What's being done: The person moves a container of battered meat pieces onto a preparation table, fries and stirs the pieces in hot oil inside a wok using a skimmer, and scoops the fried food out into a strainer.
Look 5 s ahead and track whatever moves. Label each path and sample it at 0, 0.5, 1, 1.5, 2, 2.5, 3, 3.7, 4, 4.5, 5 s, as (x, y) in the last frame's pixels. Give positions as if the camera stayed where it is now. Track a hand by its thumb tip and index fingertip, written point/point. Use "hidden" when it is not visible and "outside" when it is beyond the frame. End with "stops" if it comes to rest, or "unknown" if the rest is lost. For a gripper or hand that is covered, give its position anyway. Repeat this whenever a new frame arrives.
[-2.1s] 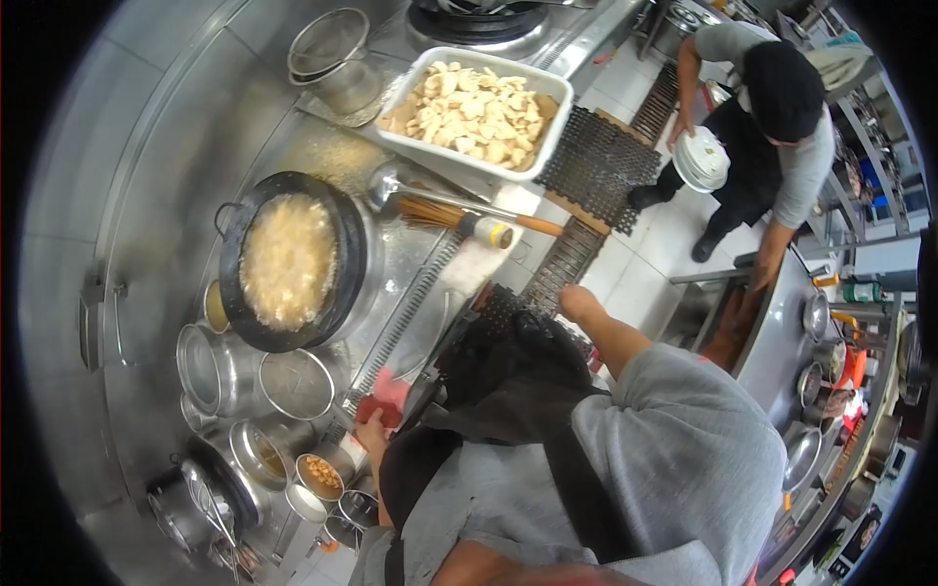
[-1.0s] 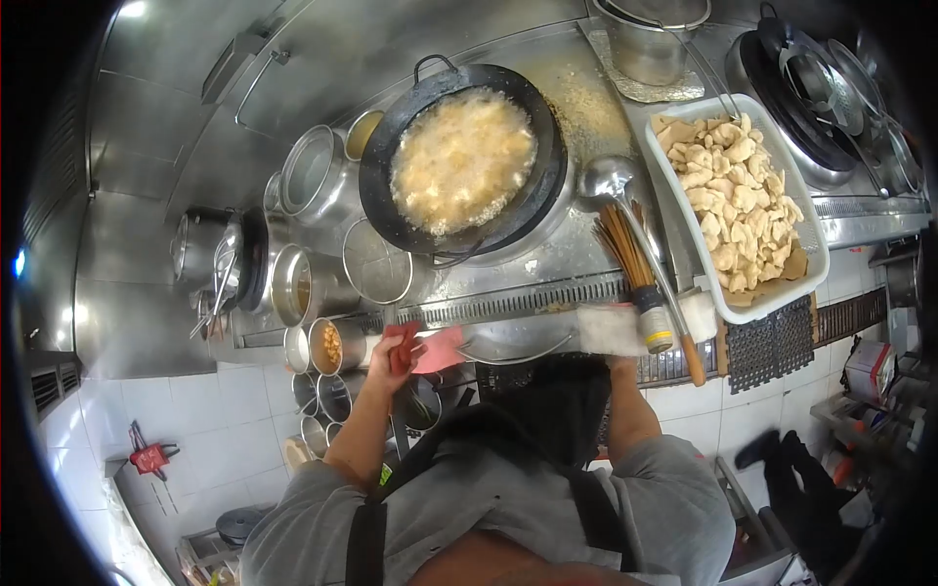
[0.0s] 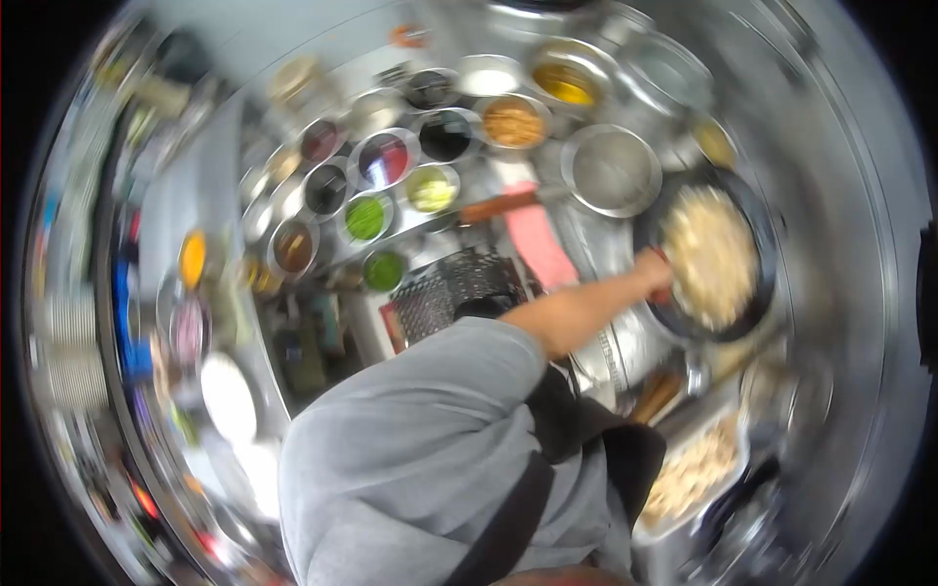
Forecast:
white plastic basket of battered meat pieces: (692, 469) (692, 469) (692, 469) (687, 483) (673, 506) (654, 535) (614, 351) (152, 120) (163, 118) stops
small dark red cloth: (658, 275) (678, 288) (582, 240) (594, 343) stops
left hand: (668, 275)/(667, 280) (662, 278)/(667, 279) (575, 253)/(572, 222) (634, 336)/(639, 313) (658, 480)/(663, 472) (592, 535)/(598, 517) (424, 490)/(425, 466) (136, 159)/(138, 161) (148, 154)/(152, 156) (144, 187)/(153, 190) (147, 185)/(149, 185)
right hand: (611, 417)/(615, 412) (611, 460)/(613, 457) (609, 522)/(599, 519) (642, 514)/(637, 516) (632, 546)/(634, 543) outside (682, 526)/(690, 484) (468, 400)/(481, 377) (444, 369)/(462, 350) (420, 344)/(441, 334) (467, 359)/(482, 356)

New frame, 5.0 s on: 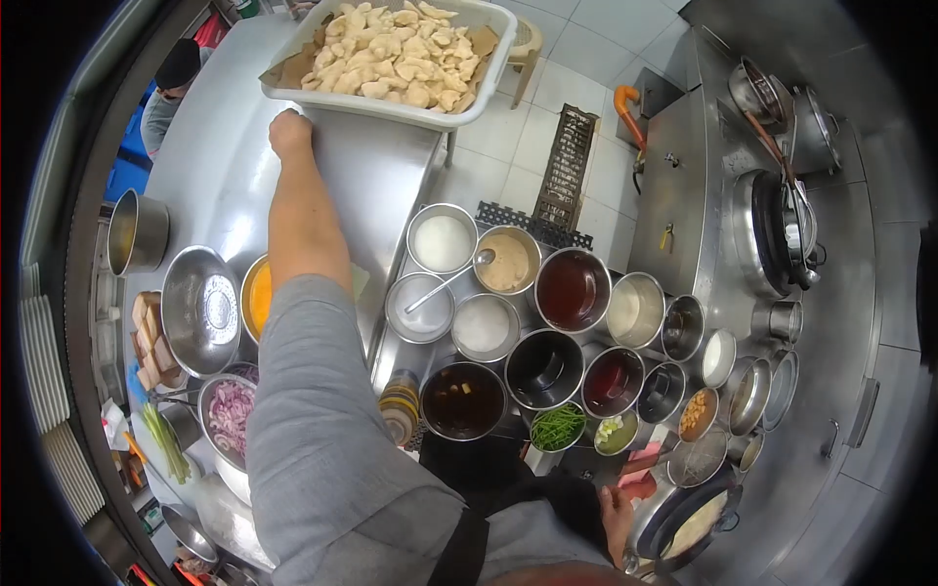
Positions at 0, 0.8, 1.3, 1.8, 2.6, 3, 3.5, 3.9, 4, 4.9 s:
white plastic basket of battered meat pieces: (391, 57) (391, 57) (391, 57) (391, 57) (391, 57) (391, 57) (389, 53) (377, 64) (376, 63) (370, 70)
left hand: (299, 120)/(297, 118) (193, 155)/(195, 159) (155, 276)/(152, 257) (278, 145)/(277, 149) (291, 134)/(289, 129) (231, 156)/(233, 163) (345, 133)/(334, 82) (367, 132)/(353, 109) (357, 127)/(345, 104) (273, 147)/(274, 139)
right hand: (605, 491)/(606, 488) (593, 500)/(595, 490) (580, 505)/(581, 495) (579, 499)/(580, 497) (573, 487)/(575, 489) (571, 494)/(571, 494) (580, 524)/(577, 528) (573, 538)/(572, 538) (571, 538)/(570, 538) (563, 510)/(566, 512)

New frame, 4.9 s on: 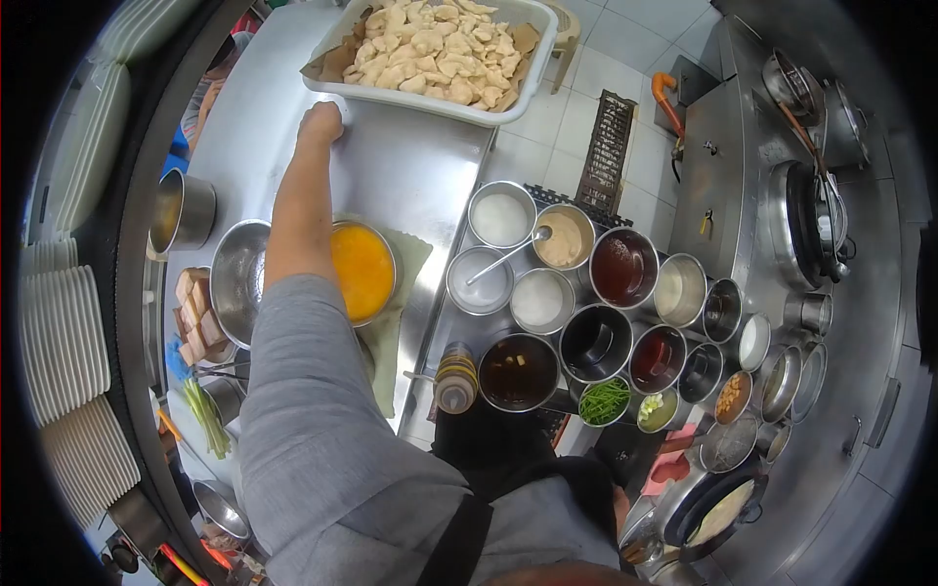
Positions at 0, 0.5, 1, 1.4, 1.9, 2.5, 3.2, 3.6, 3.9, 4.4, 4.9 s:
left hand: (330, 125)/(330, 118) (297, 130)/(296, 140) (330, 135)/(331, 138) (334, 128)/(334, 126) (351, 137)/(349, 137) (224, 448)/(233, 441) outside (263, 567)/(257, 566) (334, 488)/(321, 475) (563, 417)/(568, 398) (688, 403)/(695, 390)
right hand: (606, 484)/(608, 487) (605, 489)/(606, 493) (602, 491)/(604, 493) (604, 476)/(606, 479) (613, 466)/(619, 467) (612, 471)/(621, 463) (517, 514)/(529, 501) (481, 508)/(495, 498) (542, 474)/(552, 474) (623, 537)/(622, 541) (628, 544)/(627, 545)

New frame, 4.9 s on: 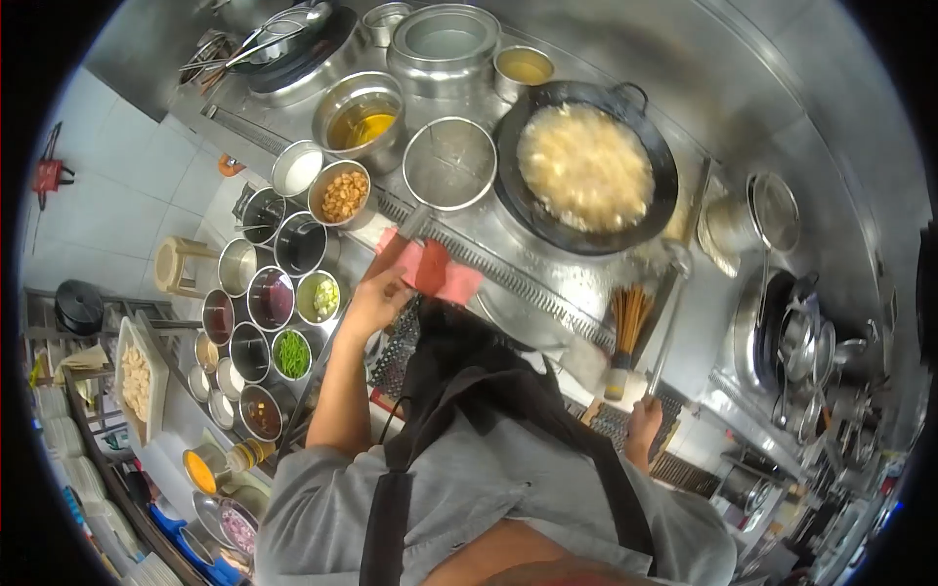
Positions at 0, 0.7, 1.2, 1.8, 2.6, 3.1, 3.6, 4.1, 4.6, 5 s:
long steel ladle with wooden grip: (667, 337) (468, 48) (487, 46) (682, 271) (647, 334) stops
wire mesh skimmer with metal handle: (775, 212) (775, 212) (775, 212) (775, 212) (775, 212) (777, 212) (696, 138) (615, 166) (616, 137) (611, 147)
left hand: (407, 295)/(404, 271) (439, 95)/(438, 89) (456, 77)/(458, 82) (397, 257)/(390, 245) (378, 285)/(373, 273) (343, 405)/(347, 406) (360, 391)/(357, 386) (356, 406)/(354, 403) (344, 392)/(344, 391) (346, 385)/(348, 381)
right hand: (640, 402)/(643, 402) (465, 79)/(470, 77) (503, 95)/(511, 87) (667, 334)/(679, 320) (692, 387)/(700, 384) (751, 276)/(756, 285) (690, 283)/(694, 272) (598, 270)/(599, 273) (605, 308)/(605, 297) (602, 326)/(606, 303)

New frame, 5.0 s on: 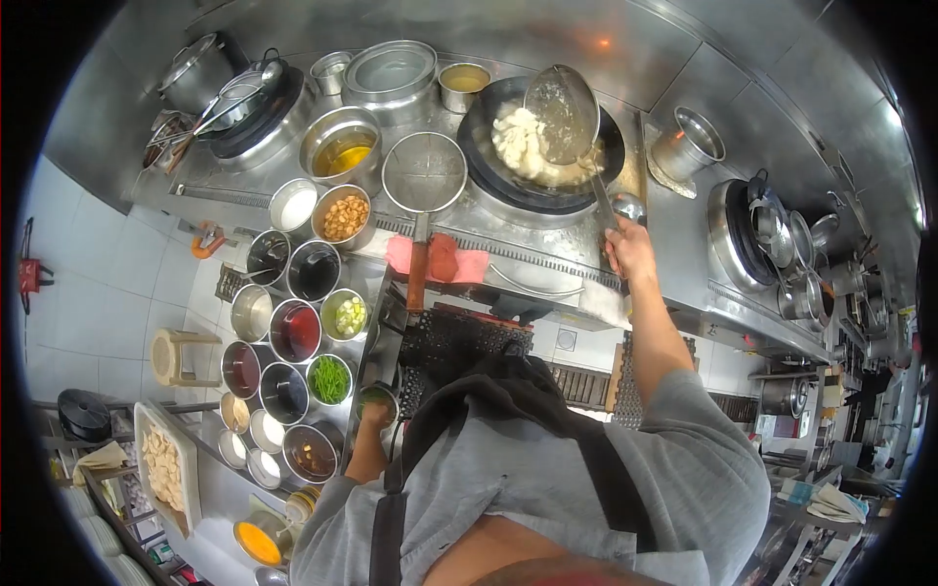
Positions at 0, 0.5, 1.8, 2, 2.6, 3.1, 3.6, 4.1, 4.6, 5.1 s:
wire mesh skimmer with metal handle: (561, 114) (612, 117) (601, 120) (641, 107) (653, 110) (574, 142) (564, 102) (589, 103) (581, 134) (567, 93)
left hand: (386, 408)/(386, 404) (400, 404)/(401, 406) (392, 396)/(397, 400) (395, 400)/(399, 405) (402, 387)/(401, 385) (400, 417)/(404, 418) (393, 423)/(397, 426) (396, 411)/(399, 414) stops
right hand: (609, 232)/(605, 217) (651, 207)/(652, 200) (636, 230)/(632, 224) (671, 221)/(669, 214) (679, 207)/(681, 195) (591, 214)/(591, 219) (608, 202)/(607, 204) (636, 219)/(635, 205) (593, 209)/(591, 208) (620, 194)/(614, 189)

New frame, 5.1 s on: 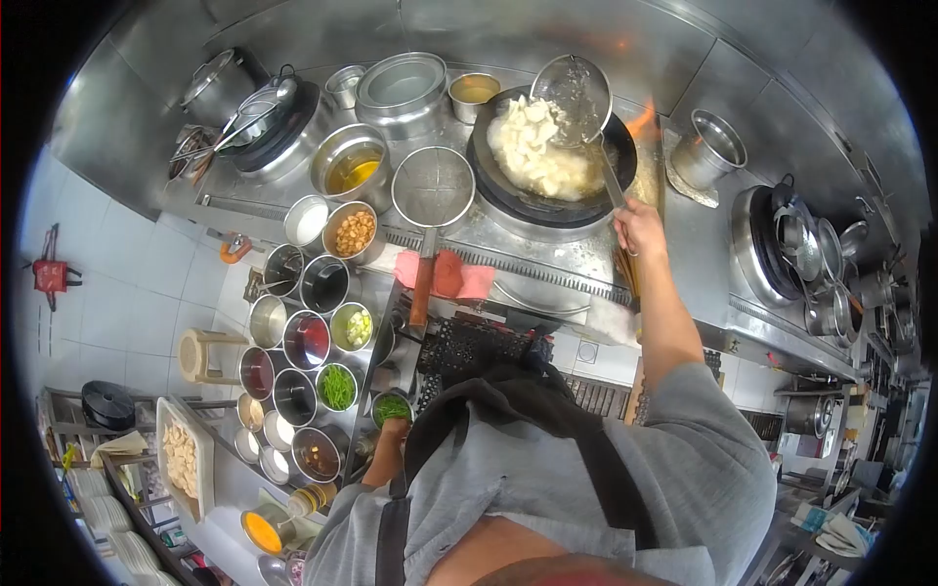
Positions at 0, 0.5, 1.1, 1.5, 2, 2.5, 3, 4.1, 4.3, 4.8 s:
wire mesh skimmer with metal handle: (570, 101) (601, 131) (669, 108) (670, 118) (586, 147) (560, 118) (566, 108) (566, 106) (575, 103) (623, 110)
left hand: (409, 422)/(412, 424) (403, 408)/(401, 407) (415, 412)/(415, 414) (417, 400)/(415, 398) (416, 417)/(419, 421) (399, 423)/(402, 426) (404, 413)/(405, 414) (410, 413)/(413, 414) (416, 417)/(418, 421) (415, 407)/(417, 411)
right hand: (618, 211)/(614, 204) (638, 248)/(632, 240) (680, 222)/(679, 211) (689, 218)/(690, 204) (604, 232)/(604, 234) (601, 219)/(597, 214) (633, 239)/(629, 219) (612, 204)/(607, 199) (631, 218)/(628, 205) (666, 227)/(664, 218)

